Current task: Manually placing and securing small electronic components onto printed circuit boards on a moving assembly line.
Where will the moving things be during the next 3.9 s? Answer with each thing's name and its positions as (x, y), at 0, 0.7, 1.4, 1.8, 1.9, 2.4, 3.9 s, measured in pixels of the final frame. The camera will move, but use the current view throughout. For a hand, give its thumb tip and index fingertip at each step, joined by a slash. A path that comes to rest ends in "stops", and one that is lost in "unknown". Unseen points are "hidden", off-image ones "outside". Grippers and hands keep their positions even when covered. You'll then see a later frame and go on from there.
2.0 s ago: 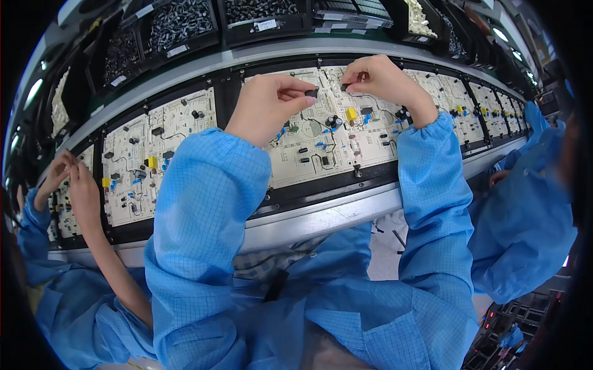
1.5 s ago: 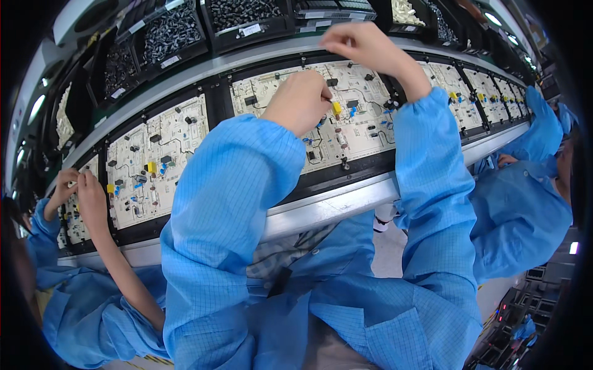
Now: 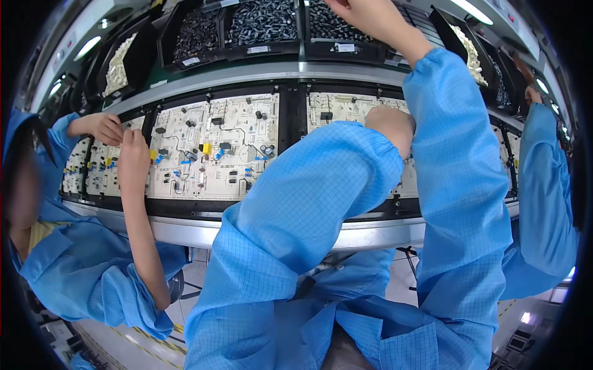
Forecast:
left hand: (398, 142)/(399, 136) outside/(219, 13) outside/(189, 12) (208, 15)/(200, 33) (225, 33)/(217, 52) (230, 52)/(222, 70) (244, 8)/(226, 8)
right hand: (334, 2)/outside (338, 16)/(343, 13) (298, 26)/(299, 25) (303, 26)/(301, 28) (310, 21)/(308, 23) (307, 25)/(306, 21) (447, 190)/(448, 179)

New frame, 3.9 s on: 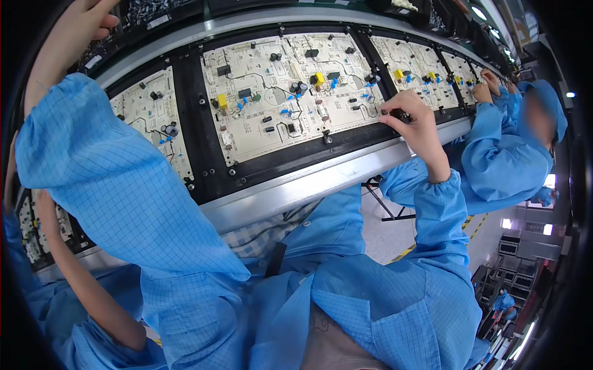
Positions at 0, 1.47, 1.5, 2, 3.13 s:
left hand: outside/(115, 0) (125, 28)/(122, 27) (124, 29)/(120, 27) (125, 26)/(113, 26) (126, 17)/(118, 21)
right hand: (390, 115)/(389, 104) (383, 119)/(382, 107) (382, 119)/(381, 107) (381, 115)/(379, 107) (288, 50)/(251, 41)

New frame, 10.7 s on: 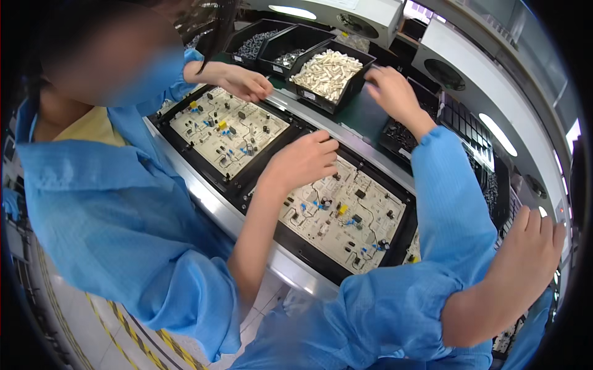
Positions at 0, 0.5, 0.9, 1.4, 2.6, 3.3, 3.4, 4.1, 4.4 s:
white plastic connector: hidden hidden (353, 67) (447, 239) (435, 222) (446, 238) (445, 238) (394, 196) (394, 197)
white plastic connector: hidden hidden hidden hidden (431, 228) (441, 242) (441, 243) hidden hidden
left hand: (540, 248)/(540, 243) (277, 141)/(283, 137) (279, 128)/(283, 124) (323, 180)/(327, 180) (340, 197)/(349, 192) (336, 191)/(345, 188) (336, 189)/(343, 186) (325, 83)/(325, 81) (327, 83)/(324, 83)
right hand: (371, 85)/(370, 78) (337, 71)/(336, 70) (355, 76)/(353, 67) (448, 247)/(450, 239) (439, 229)/(436, 217) (447, 245)/(450, 238) (445, 242)/(449, 235) (396, 197)/(393, 191) (397, 194)/(396, 190)

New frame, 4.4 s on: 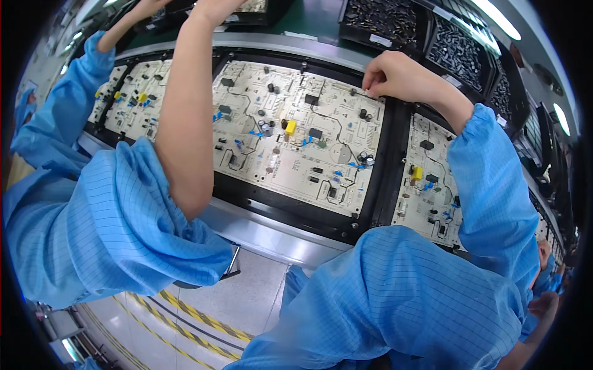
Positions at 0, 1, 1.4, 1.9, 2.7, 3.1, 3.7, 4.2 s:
left hand: outside/(236, 1) (228, 7)/(224, 6) (191, 61)/(189, 62) (224, 29)/(227, 23) (198, 9)/(197, 8) (174, 13)/(173, 14) (155, 19)/(155, 20) (144, 29)/(144, 30)
right hand: (371, 91)/(370, 87) (370, 91)/(370, 87) (369, 94)/(368, 89) (370, 93)/(366, 82) (290, 70)/(290, 66) (285, 69)/(286, 61) (288, 65)/(291, 60) (288, 63)/(290, 57)

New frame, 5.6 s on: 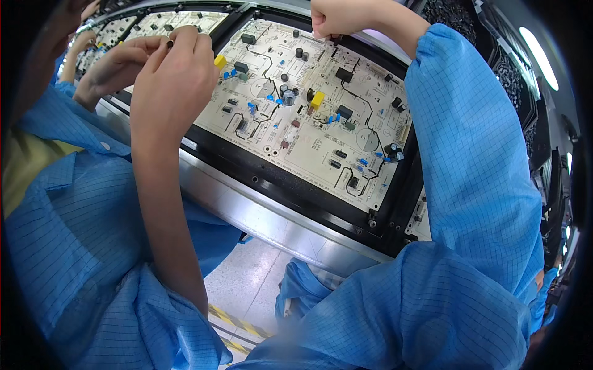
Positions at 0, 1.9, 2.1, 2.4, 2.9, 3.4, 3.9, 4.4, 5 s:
white plastic connector: (318, 38) (535, 179) (525, 218) (511, 192) (491, 177) (510, 176) (499, 184) (495, 178) (494, 175)
white plastic connector: hidden hidden hidden hidden hidden hidden outside (431, 19) (477, 89)
left hand: (185, 64)/(186, 61) outside (371, 45)/(358, 34) (358, 166)/(371, 154) (351, 165)/(363, 155) (359, 155)/(371, 149) outside (537, 82)/(524, 74) (488, 85)/(478, 77)
right hand: (319, 32)/(324, 30) (532, 181)/(536, 178) (517, 212)/(520, 205) (513, 194)/(513, 190) (493, 174)/(496, 169) (512, 179)/(513, 174) (501, 183)/(503, 178) (498, 177)/(500, 172) (497, 175)/(498, 172)

